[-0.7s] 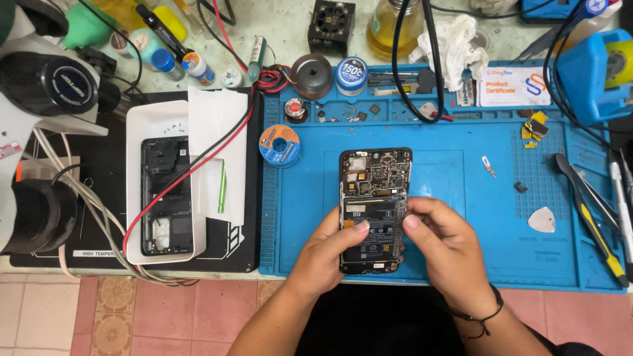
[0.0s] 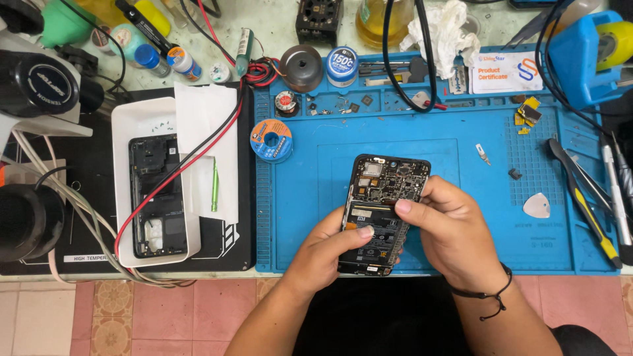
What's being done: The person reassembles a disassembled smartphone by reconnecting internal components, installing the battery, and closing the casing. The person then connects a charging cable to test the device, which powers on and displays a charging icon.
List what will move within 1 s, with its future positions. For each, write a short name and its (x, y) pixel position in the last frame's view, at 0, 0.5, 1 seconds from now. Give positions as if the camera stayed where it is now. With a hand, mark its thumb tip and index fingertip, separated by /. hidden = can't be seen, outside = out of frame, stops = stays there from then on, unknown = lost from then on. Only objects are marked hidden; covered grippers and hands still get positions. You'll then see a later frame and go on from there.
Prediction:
right hand: (403, 204)/(398, 192) (395, 207)/(392, 181) (392, 231)/(386, 190)

